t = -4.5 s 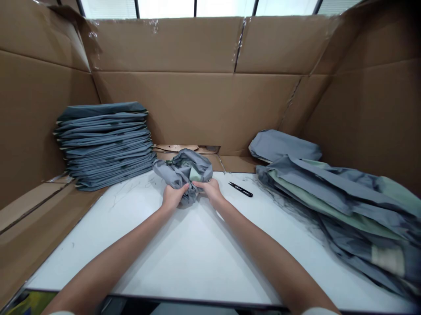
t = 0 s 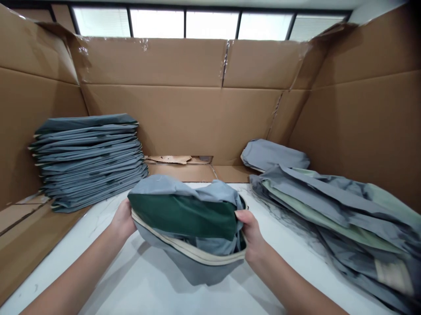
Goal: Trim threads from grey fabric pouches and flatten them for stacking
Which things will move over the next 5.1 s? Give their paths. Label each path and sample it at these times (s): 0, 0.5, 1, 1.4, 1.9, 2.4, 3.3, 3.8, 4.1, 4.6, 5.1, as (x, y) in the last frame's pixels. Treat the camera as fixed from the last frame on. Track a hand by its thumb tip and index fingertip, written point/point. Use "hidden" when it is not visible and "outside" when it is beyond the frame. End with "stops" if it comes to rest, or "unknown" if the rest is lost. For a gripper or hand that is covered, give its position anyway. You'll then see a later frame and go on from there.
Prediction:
grey zippered fabric pouch: (188, 227) (188, 217) (202, 217) (192, 212) (189, 213) (193, 217) (187, 215) (188, 227) (187, 219) (194, 226) (201, 233)
left hand: (143, 190)/(153, 183) (141, 190)/(149, 186) (154, 198)/(162, 195) (152, 198)/(160, 192) (146, 193)/(153, 188) (148, 192)/(157, 190) (139, 187)/(144, 187) (147, 191)/(150, 192) (149, 193)/(154, 193) (195, 200)/(193, 190) (216, 180)/(196, 188)
right hand: (230, 213)/(207, 210) (234, 201)/(215, 197) (256, 184)/(231, 179) (250, 182)/(222, 182) (237, 186)/(218, 187) (243, 194)/(218, 195) (227, 218)/(207, 210) unknown

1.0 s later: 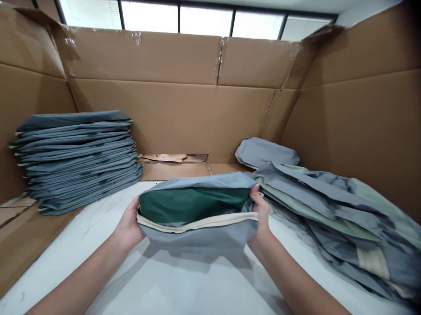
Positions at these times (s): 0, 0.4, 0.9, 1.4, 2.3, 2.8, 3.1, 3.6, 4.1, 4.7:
grey zippered fabric pouch: (197, 214) (188, 210) (185, 210) (189, 215) (183, 213) (184, 225) (183, 217) (190, 224) (197, 230) (191, 227)
left hand: (149, 197)/(157, 194) (146, 197)/(155, 191) (141, 192)/(148, 187) (143, 191)/(152, 189) (133, 186)/(138, 186) (141, 190)/(145, 191) (144, 192)/(149, 192) (190, 198)/(189, 188) (212, 177)/(191, 185) (205, 175)/(187, 186)
right hand: (250, 180)/(226, 176) (244, 178)/(217, 180) (232, 183)/(213, 184) (238, 190)/(214, 192) (222, 214)/(203, 207) unknown

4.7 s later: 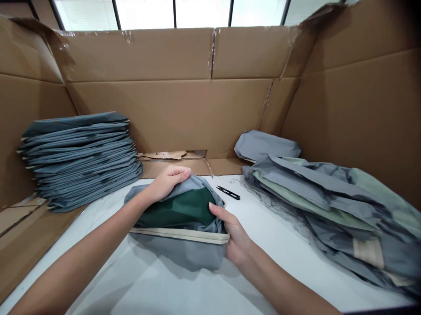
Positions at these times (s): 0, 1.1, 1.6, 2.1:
grey zippered fabric pouch: (181, 220) (191, 223) (184, 213) (164, 212)
left hand: (194, 171)/(178, 182) (130, 192)/(143, 198) unknown
right hand: (205, 205)/(192, 197) (224, 232)/(205, 217) (228, 211)/(214, 199) (202, 213)/(192, 201)

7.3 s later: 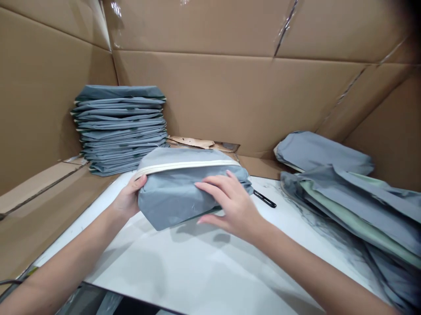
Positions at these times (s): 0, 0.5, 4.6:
grey zippered fabric pouch: (191, 186) (192, 189) (168, 201)
right hand: (204, 215)/(202, 185) (291, 149)/(276, 162) (238, 185)/(225, 192)

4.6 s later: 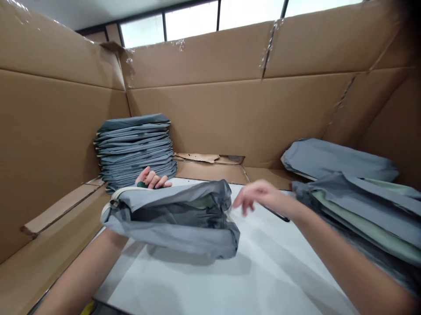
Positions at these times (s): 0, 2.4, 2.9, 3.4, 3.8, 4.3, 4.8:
grey zippered fabric pouch: (174, 217) (174, 202) (188, 243) (201, 206) (205, 202) (220, 189) (208, 168)
right hand: (236, 199)/(227, 206) (222, 180)/(212, 172) (150, 234)/(150, 213) (169, 189)/(172, 183) (181, 190)/(181, 176) (209, 150)/(213, 147) (220, 136)/(216, 137)

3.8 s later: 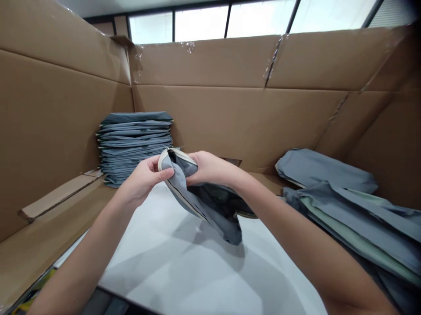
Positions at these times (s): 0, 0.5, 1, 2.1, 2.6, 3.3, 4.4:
grey zippered fabric pouch: (205, 197) (219, 187) (209, 167) (203, 192) (192, 189) (192, 187) (188, 179)
left hand: (177, 171)/(175, 164) (182, 167)/(174, 166) (202, 174)/(201, 181) (174, 183)/(179, 184) (163, 178)/(165, 180) (160, 176)/(158, 180) (182, 201)/(170, 189)
right hand: (183, 184)/(184, 172) (211, 150)/(215, 147) (223, 138)/(218, 138) (228, 155)/(228, 163) (217, 168)/(214, 167) (219, 158)/(214, 163) (198, 158)/(202, 157)

